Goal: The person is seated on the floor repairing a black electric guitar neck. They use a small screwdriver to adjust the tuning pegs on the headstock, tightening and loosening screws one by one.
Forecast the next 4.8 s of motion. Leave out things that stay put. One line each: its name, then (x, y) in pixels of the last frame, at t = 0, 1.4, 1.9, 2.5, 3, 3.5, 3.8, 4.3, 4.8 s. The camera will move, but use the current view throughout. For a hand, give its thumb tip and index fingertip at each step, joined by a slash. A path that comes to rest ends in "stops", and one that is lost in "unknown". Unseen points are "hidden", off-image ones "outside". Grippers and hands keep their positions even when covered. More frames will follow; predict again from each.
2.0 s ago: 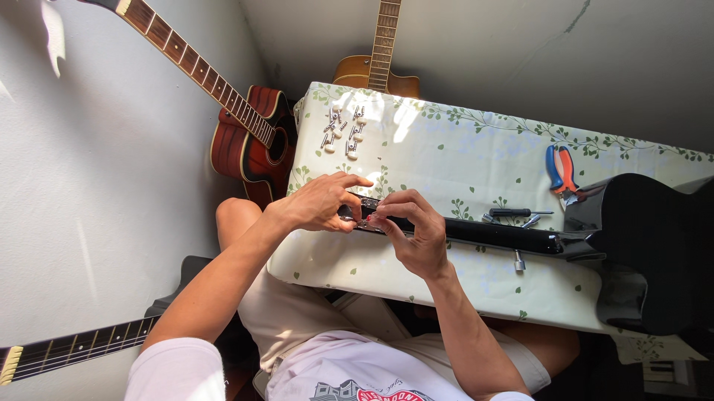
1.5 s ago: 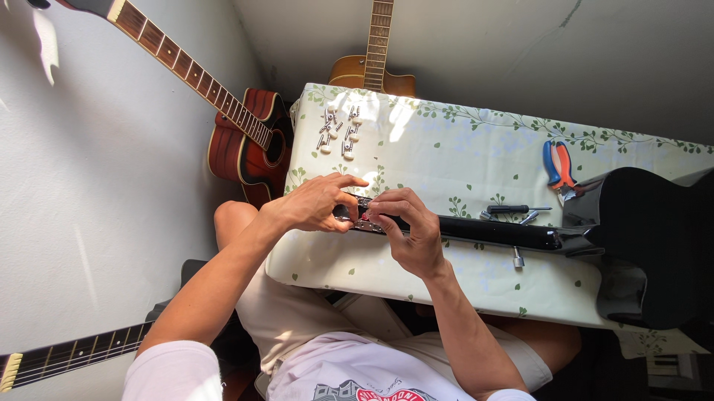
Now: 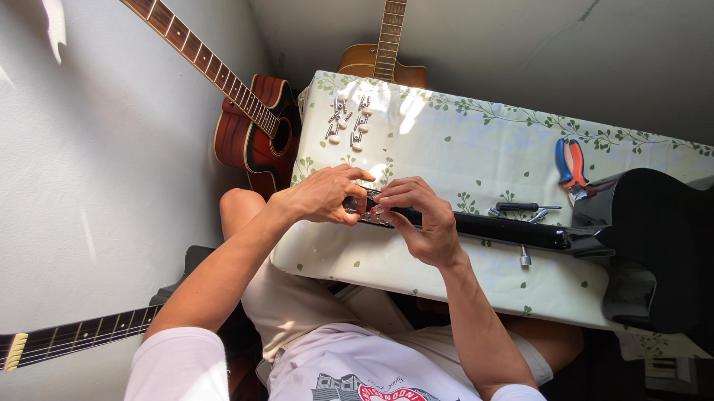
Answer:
small red-handled screwdriver: (374, 209) (375, 209) (372, 209) (373, 209) (373, 209) (374, 208) (377, 207) (376, 206) (427, 218)
right hand: (379, 211)/(378, 205) (384, 209)/(381, 204) (378, 208)/(375, 204) (376, 210)/(378, 201) (379, 208)/(379, 199) (379, 209)/(381, 198) (381, 206)/(381, 199) (382, 205)/(381, 196) (448, 206)/(447, 191)

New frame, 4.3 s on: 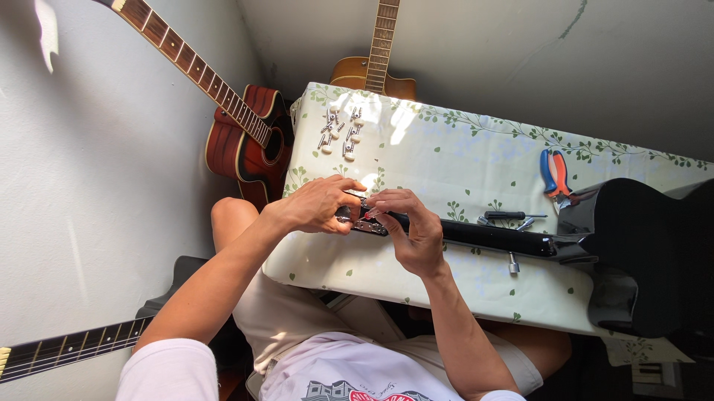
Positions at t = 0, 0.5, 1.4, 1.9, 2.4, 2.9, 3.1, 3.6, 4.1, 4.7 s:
small red-handled screwdriver: (369, 215) (419, 226) (470, 277) (474, 277) (474, 277) (468, 263) (442, 230) (404, 219) (398, 216) (394, 218)
left hand: (350, 227)/(349, 221) (348, 226)/(347, 222) (330, 180)/(327, 179) (317, 127)/(315, 128) (322, 129)/(319, 128) (356, 159)/(354, 156) (385, 222)/(384, 204) (373, 233)/(369, 220) stops
right hand: (375, 214)/(374, 205) (439, 215)/(438, 200) (481, 257)/(483, 249) (483, 258)/(484, 250) (483, 258)/(483, 250) (474, 252)/(484, 239) (451, 234)/(465, 225) (414, 218)/(421, 209) (409, 214)/(414, 205) (402, 217)/(403, 209)

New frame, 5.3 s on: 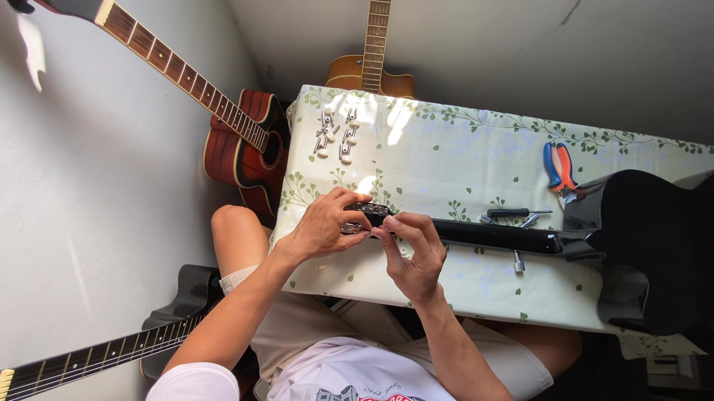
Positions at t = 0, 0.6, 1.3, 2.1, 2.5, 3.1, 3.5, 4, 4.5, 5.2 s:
right hand: (378, 229)/(386, 219) (378, 229)/(383, 224) (378, 229)/(380, 223) (385, 224)/(391, 216) (389, 227)/(393, 222) (397, 234)/(399, 230) (390, 239)/(388, 232) (399, 232)/(403, 228) stops

